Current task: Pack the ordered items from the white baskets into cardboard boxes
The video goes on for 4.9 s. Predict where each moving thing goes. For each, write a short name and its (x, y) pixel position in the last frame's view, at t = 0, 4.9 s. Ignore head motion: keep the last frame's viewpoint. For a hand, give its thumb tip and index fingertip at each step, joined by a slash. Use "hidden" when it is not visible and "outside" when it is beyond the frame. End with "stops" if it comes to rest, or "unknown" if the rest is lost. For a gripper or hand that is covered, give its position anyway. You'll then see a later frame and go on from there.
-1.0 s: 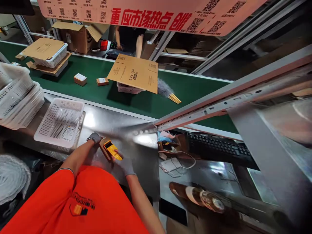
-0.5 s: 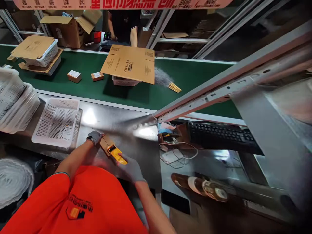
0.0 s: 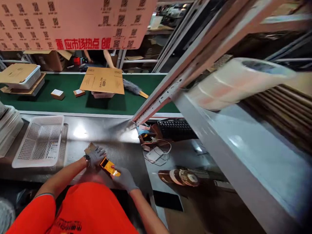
small brown cardboard box: (93, 152) (77, 149)
left hand: (98, 166)/(105, 154) (75, 151)/(78, 150)

